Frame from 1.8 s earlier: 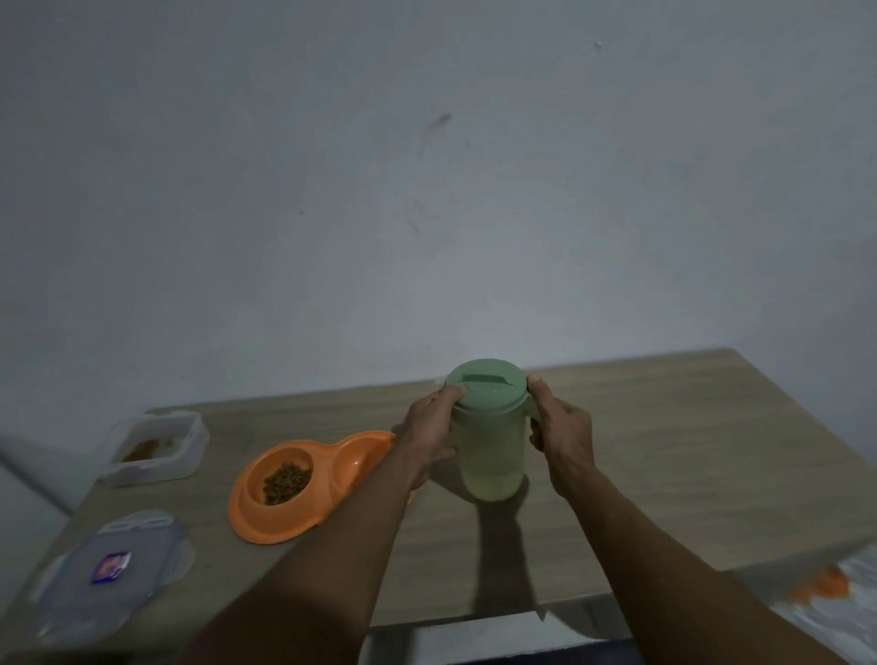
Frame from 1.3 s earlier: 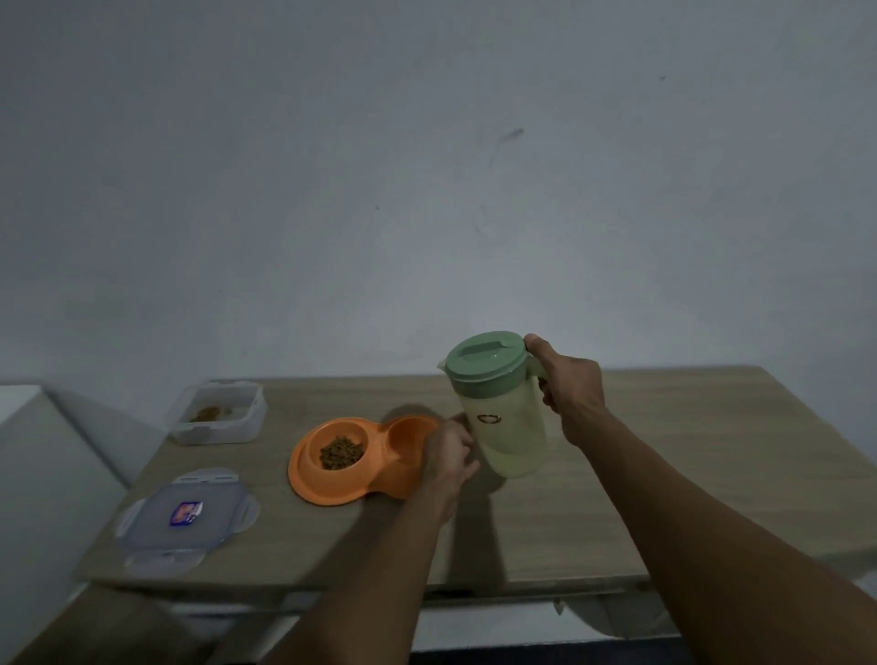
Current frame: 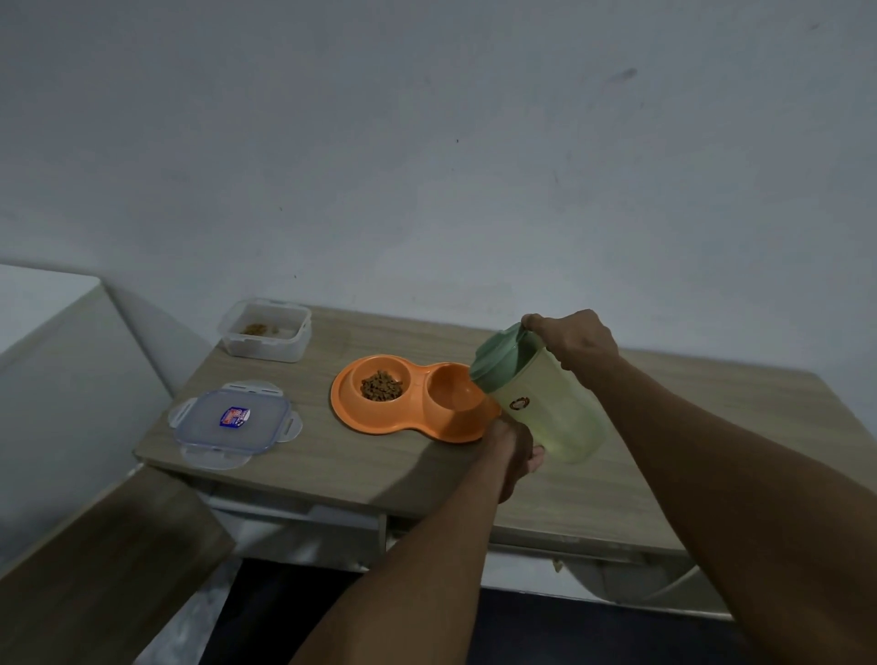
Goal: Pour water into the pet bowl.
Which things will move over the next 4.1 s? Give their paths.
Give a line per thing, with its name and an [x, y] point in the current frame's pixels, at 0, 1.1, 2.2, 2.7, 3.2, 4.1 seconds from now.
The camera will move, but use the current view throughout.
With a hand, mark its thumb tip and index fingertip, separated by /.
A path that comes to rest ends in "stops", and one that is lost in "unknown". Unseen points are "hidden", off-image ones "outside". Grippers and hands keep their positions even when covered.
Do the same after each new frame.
pitcher with green lid: [539, 395] [540, 384] [545, 379] [551, 377] [552, 379] [579, 383]
left hand: [519, 437]/[539, 427] [525, 424]/[538, 408] [534, 429]/[547, 417] [536, 430]/[553, 414] [520, 415]/[541, 417] [573, 344]/[562, 347]
right hand: [522, 315]/[552, 340] [514, 310]/[544, 325] [516, 307]/[546, 319] [521, 304]/[552, 319] [528, 303]/[559, 326] [637, 345]/[619, 366]

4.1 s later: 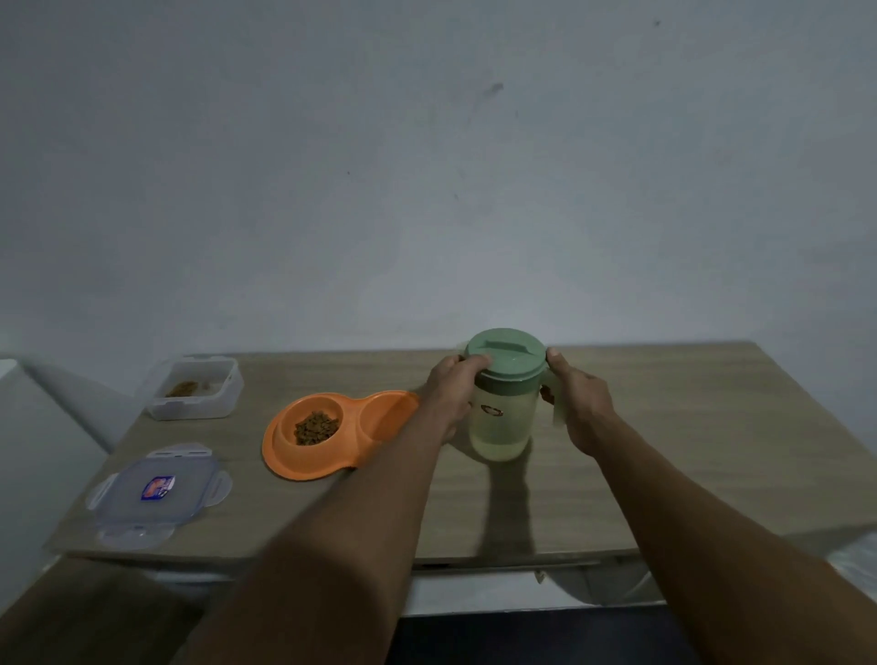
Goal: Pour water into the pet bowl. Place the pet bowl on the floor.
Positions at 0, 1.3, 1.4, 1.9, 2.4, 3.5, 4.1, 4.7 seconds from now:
pitcher with green lid: [504, 395] [520, 378] stops
orange double pet bowl: [348, 432] [348, 432] [348, 432] [348, 432] [348, 432] [354, 429] [361, 423] [425, 495]
left hand: [488, 357]/[483, 361] [505, 348]/[502, 349] [505, 348]/[501, 350] [477, 362]/[475, 368] [352, 414]/[355, 419] [291, 421]/[278, 440] [297, 411]/[287, 425] [371, 436]/[364, 435]
right hand: [549, 350]/[540, 371] [568, 334]/[566, 368] [571, 336]/[569, 371] [583, 362]/[598, 391] [448, 433]/[459, 444] [409, 414]/[436, 425] [425, 414]/[447, 426] [496, 545]/[528, 581]

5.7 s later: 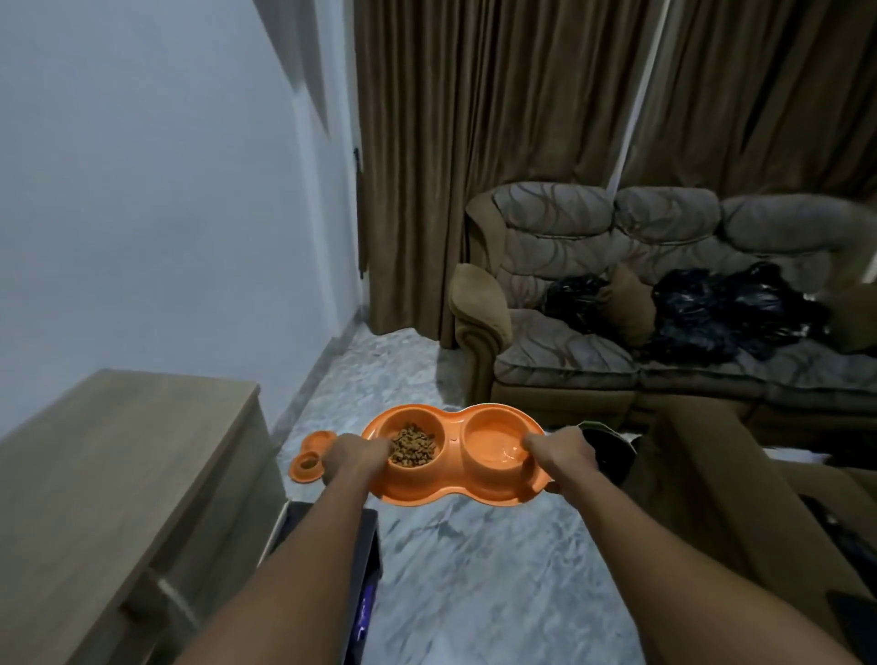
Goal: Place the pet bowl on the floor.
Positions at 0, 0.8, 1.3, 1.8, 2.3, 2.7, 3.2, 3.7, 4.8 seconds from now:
orange double pet bowl: [454, 454] [459, 318] [435, 291] [386, 303] [363, 364] [364, 426] [362, 452] [359, 452] [383, 305]
left hand: [390, 444]/[375, 454] [421, 305]/[416, 310] [409, 292]/[408, 303] [368, 313]/[363, 324] [354, 378]/[360, 383] [357, 439]/[362, 444] [355, 466]/[361, 471] [351, 466]/[355, 472] [316, 285]/[303, 297]
right hand: [523, 439]/[536, 447] [496, 308]/[506, 317] [456, 278]/[463, 285] [401, 286]/[404, 288] [370, 344]/[370, 345] [371, 406]/[372, 407] [365, 433]/[366, 433] [364, 433]/[367, 433] [324, 275]/[315, 278]

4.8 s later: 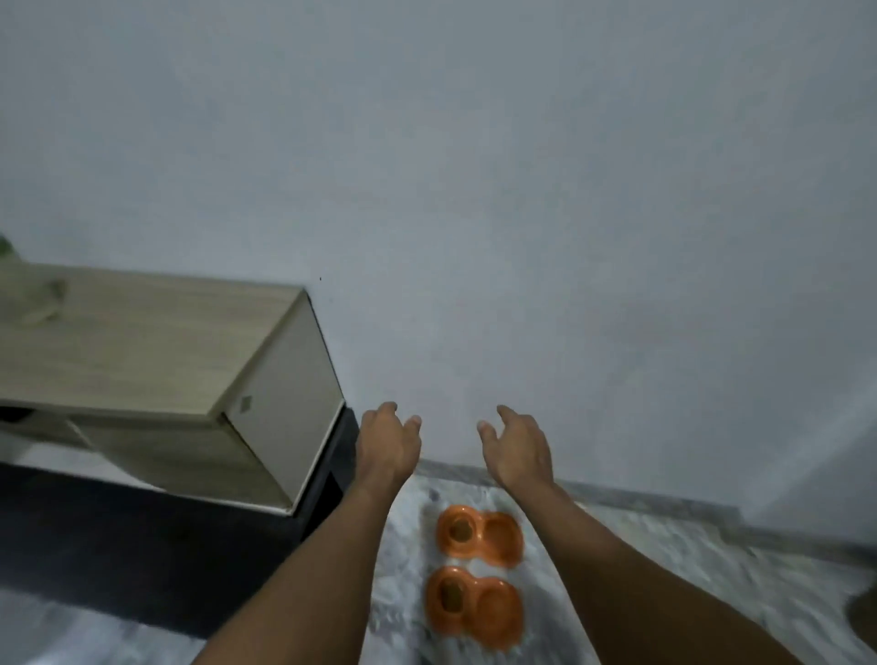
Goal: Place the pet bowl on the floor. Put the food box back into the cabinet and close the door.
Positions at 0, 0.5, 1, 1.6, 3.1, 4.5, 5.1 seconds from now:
left hand: [413, 415]/[389, 405] [186, 412]/[155, 408] outside outside outside outside outside
right hand: [484, 420]/[502, 407] [342, 365]/[355, 340] outside outside outside outside outside

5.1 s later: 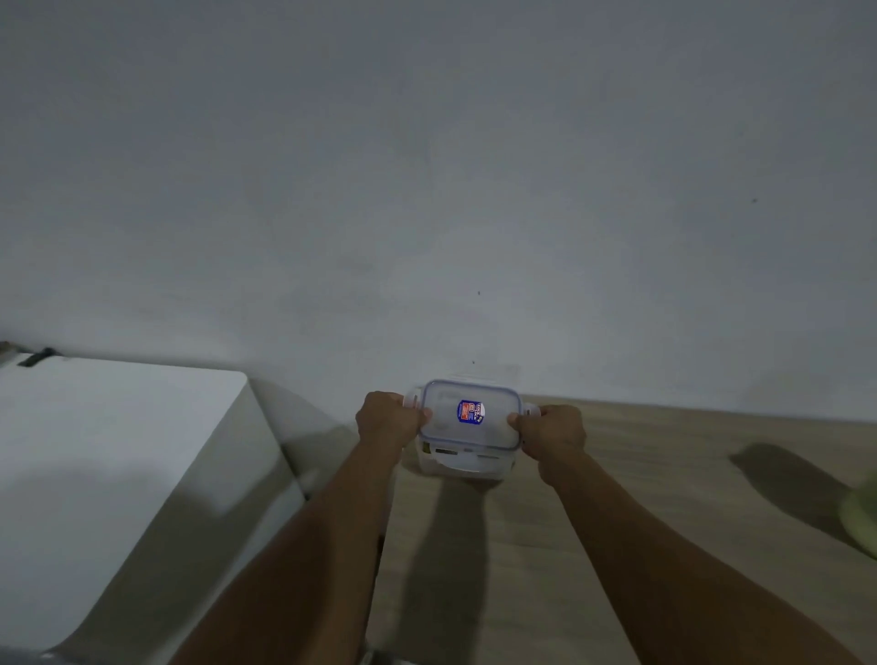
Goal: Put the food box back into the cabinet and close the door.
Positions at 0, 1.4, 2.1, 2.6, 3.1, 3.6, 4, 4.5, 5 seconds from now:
clear plastic food box: [466, 454] [466, 458] [466, 455] [467, 456] [464, 453] [468, 452] [466, 455] [475, 476] [546, 648]
clear lid with blue rim and label: [470, 414] [467, 429] [466, 428] [467, 428] [467, 427] [468, 427] [466, 428] [476, 449] [551, 619]
left hand: [434, 411]/[413, 411] [433, 436]/[406, 434] [424, 436]/[402, 430] [420, 430]/[401, 424] [428, 438]/[412, 429] [424, 432]/[411, 424] [425, 432]/[410, 428] [449, 463]/[440, 453] outside/[481, 621]
right hand: [506, 416]/[519, 424] [491, 433]/[517, 444] [502, 427]/[528, 432] [502, 427]/[520, 431] [474, 469]/[507, 430] [477, 467]/[485, 411] [467, 460]/[508, 434] [508, 463]/[509, 462] [600, 651]/[593, 605]

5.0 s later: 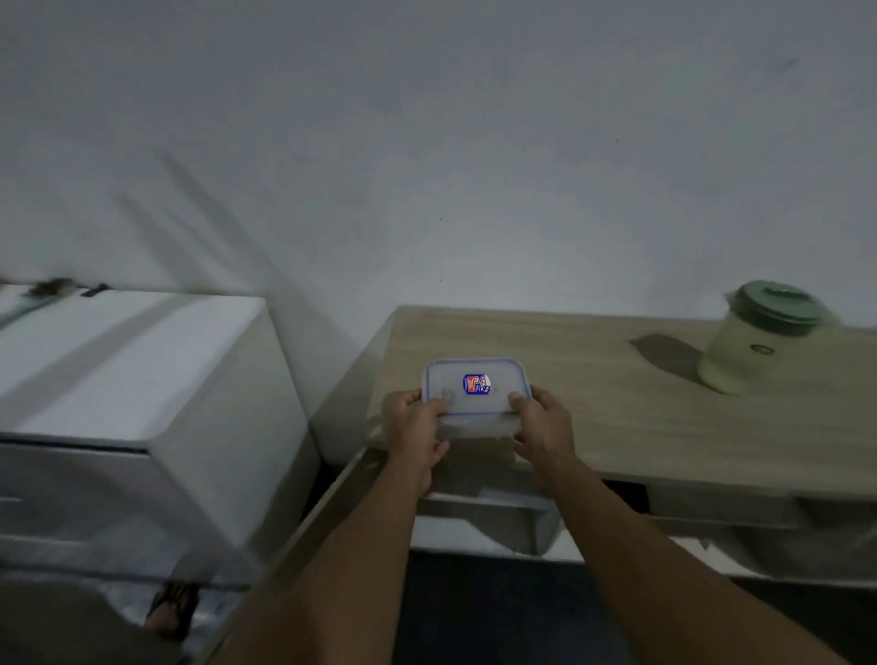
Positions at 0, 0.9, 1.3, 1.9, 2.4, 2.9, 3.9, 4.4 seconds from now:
clear plastic food box: [477, 411] [468, 616] [460, 590] [456, 552] [462, 529] [467, 523] stops
clear lid with blue rim and label: [477, 385] [468, 597] [459, 580] [457, 542] [462, 519] stops
wooden cabinet door: [304, 548] [304, 548] [304, 548] [304, 548] [304, 548] [304, 548] [324, 580] [317, 597]
left hand: [449, 401]/[434, 390] [439, 614]/[428, 592] [436, 590]/[430, 574] [434, 577]/[435, 547] [437, 549]/[427, 538] [438, 548]/[427, 536] [248, 588]/[251, 571] [229, 653]/[231, 647]
right hand: [504, 394]/[507, 387] [493, 608]/[502, 610] [477, 594]/[485, 588] [476, 560]/[486, 550] [482, 552]/[486, 543] [483, 548]/[488, 539] [319, 571]/[313, 525] [304, 602]/[300, 546]

